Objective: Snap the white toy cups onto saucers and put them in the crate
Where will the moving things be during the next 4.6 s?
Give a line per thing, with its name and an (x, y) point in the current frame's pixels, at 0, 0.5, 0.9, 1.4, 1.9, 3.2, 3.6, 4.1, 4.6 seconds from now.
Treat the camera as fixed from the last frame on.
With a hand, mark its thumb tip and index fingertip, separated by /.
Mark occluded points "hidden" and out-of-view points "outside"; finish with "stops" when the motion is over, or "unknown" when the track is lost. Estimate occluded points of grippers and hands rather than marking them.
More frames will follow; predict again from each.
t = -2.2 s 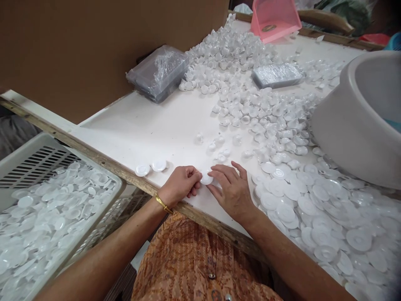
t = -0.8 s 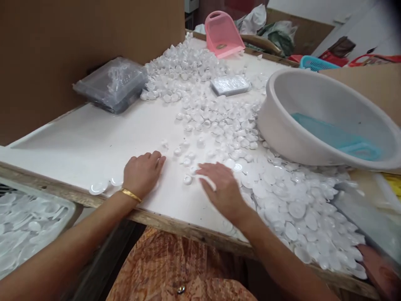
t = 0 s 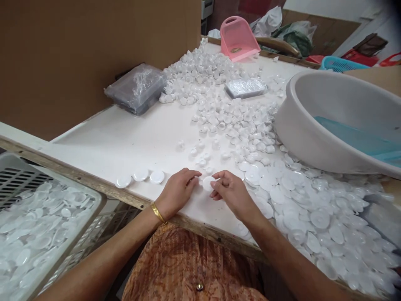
white toy saucer: (209, 183) (201, 182) (200, 182) (204, 178) hidden (191, 185) (181, 183) (168, 181) (156, 178)
left hand: (198, 179)/(202, 176) (198, 179)/(197, 182) (199, 171)/(197, 177) (201, 159)/(200, 160) (204, 160)/(209, 150) (184, 164)/(194, 174) (198, 169)/(200, 160) (179, 156)/(175, 160) (206, 174)/(210, 168)
right hand: (214, 180)/(214, 178) (202, 180)/(206, 179) (202, 180)/(204, 179) (198, 185)/(202, 182) (197, 185)/(202, 183) (198, 190)/(196, 190) (191, 196)/(192, 195) (231, 177)/(229, 171) (229, 165)/(228, 165)

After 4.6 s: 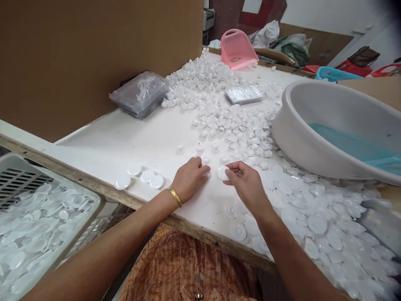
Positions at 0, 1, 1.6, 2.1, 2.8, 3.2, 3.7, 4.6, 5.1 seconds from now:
white toy saucer: (224, 173) (198, 186) (182, 183) (168, 182) (168, 173) stops
white toy saucer: hidden hidden hidden hidden (249, 167) (209, 178) hidden hidden hidden
left hand: (206, 177)/(210, 172) (198, 175)/(199, 175) (205, 175)/(212, 159) (174, 157)/(171, 151) (200, 181)/(201, 176) (203, 176)/(202, 182) (215, 160)/(213, 163) (216, 160)/(220, 154) (212, 163)/(221, 154)
right hand: (228, 169)/(227, 169) (201, 183)/(204, 182) (200, 191)/(201, 188) (237, 169)/(236, 159) (243, 168)/(245, 170) (210, 174)/(214, 176) (212, 175)/(215, 175) (211, 174)/(213, 177) (211, 173)/(207, 176)

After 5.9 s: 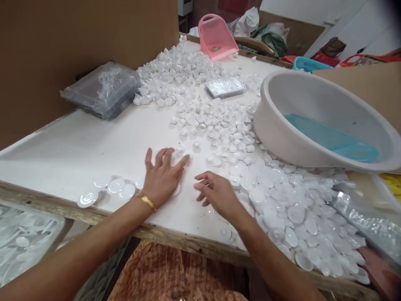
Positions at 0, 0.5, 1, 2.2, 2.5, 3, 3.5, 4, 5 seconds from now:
white toy saucer: (176, 189) (156, 195) (132, 202) stops
white toy saucer: hidden hidden (193, 172) hidden hidden hidden (158, 187) (143, 185) (143, 185)
white toy saucer: hidden hidden hidden hidden hidden hidden hidden (234, 168) (187, 183)
left hand: (181, 167)/(187, 156) (166, 166)/(168, 157) (187, 178)/(189, 174) (189, 158)/(191, 155) (192, 163)/(200, 153) (192, 161)/(200, 154) (166, 163)/(166, 158) (217, 167)/(218, 163) (178, 181)/(184, 179)
right hand: (200, 181)/(199, 179) (219, 175)/(219, 174) (200, 175)/(195, 176) (194, 183)/(186, 184) (194, 183)/(189, 185) (195, 182)/(188, 184) (233, 171)/(234, 165) (234, 170)/(236, 165) (191, 180)/(193, 177)

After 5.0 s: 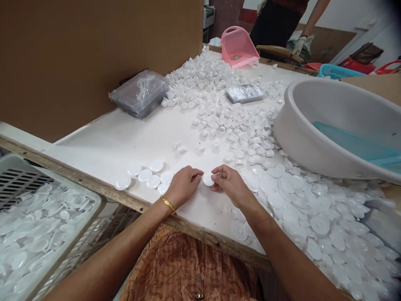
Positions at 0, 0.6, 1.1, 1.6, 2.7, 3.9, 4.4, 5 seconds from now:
white toy saucer: (209, 178) (210, 178) hidden hidden (166, 175) stops
left hand: (199, 176)/(204, 175) (205, 176)/(206, 179) (214, 168)/(217, 162) (216, 164)/(218, 160) (216, 167)/(216, 171) (215, 159)/(219, 150) (217, 164)/(224, 153) (183, 160)/(181, 160)
right hand: (212, 177)/(213, 174) (212, 176)/(213, 174) (214, 179)/(214, 175) (213, 180)/(215, 177) (231, 169)/(224, 167) (217, 174)/(216, 172) (217, 173)/(217, 173) (250, 175)/(250, 172)

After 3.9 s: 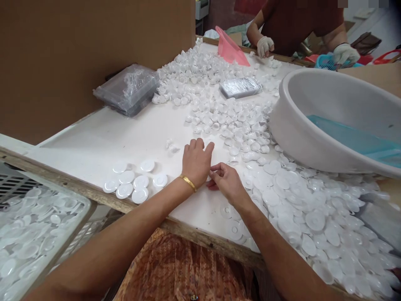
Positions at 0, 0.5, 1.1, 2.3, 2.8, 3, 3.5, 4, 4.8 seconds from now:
white toy saucer: hidden hidden hidden (214, 169) (198, 169) (197, 169) hidden hidden (169, 183)
left hand: (207, 158)/(211, 148) (210, 163)/(217, 151) (173, 160)/(171, 160) (193, 183)/(200, 172) (197, 167)/(197, 163) (196, 167)/(195, 164) (200, 148)/(203, 147) (202, 156)/(208, 150) (171, 161)/(172, 160)
right hand: (210, 173)/(209, 171) (210, 172)/(209, 172) (243, 173)/(243, 170) (212, 169)/(211, 167) (203, 174)/(198, 172) (202, 175)/(197, 171) (203, 176)/(198, 172) (204, 178)/(197, 173) (243, 181)/(241, 176)

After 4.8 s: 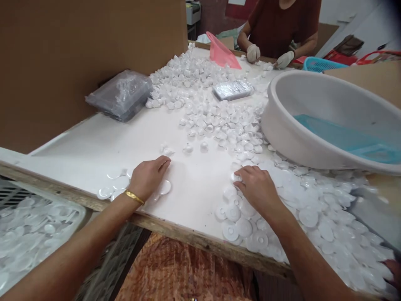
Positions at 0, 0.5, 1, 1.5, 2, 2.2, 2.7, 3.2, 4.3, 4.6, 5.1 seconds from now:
white toy saucer: (237, 176) (237, 174) (219, 174) (196, 176) (192, 174) (190, 178) hidden hidden hidden (148, 197) (148, 197)
white toy saucer: hidden hidden hidden hidden hidden hidden hidden hidden (229, 194) (232, 189) (215, 171)
left hand: (166, 165)/(167, 164) (234, 163)/(238, 158) (201, 179)/(201, 174) (191, 174)/(192, 175) (188, 174)/(190, 176) (188, 175)/(189, 177) (196, 165)/(198, 156) (199, 165)/(199, 158) (205, 156)/(207, 148) (195, 169)/(198, 156) (204, 182)/(207, 175)
right hand: (238, 182)/(236, 177) (237, 174)/(236, 178) (223, 173)/(222, 171) (199, 174)/(200, 172) (190, 174)/(193, 174) (192, 175)/(192, 175) (195, 178)/(194, 176) (194, 178)/(194, 175) (233, 198)/(231, 190) (238, 188)/(238, 188) (220, 169)/(220, 166)

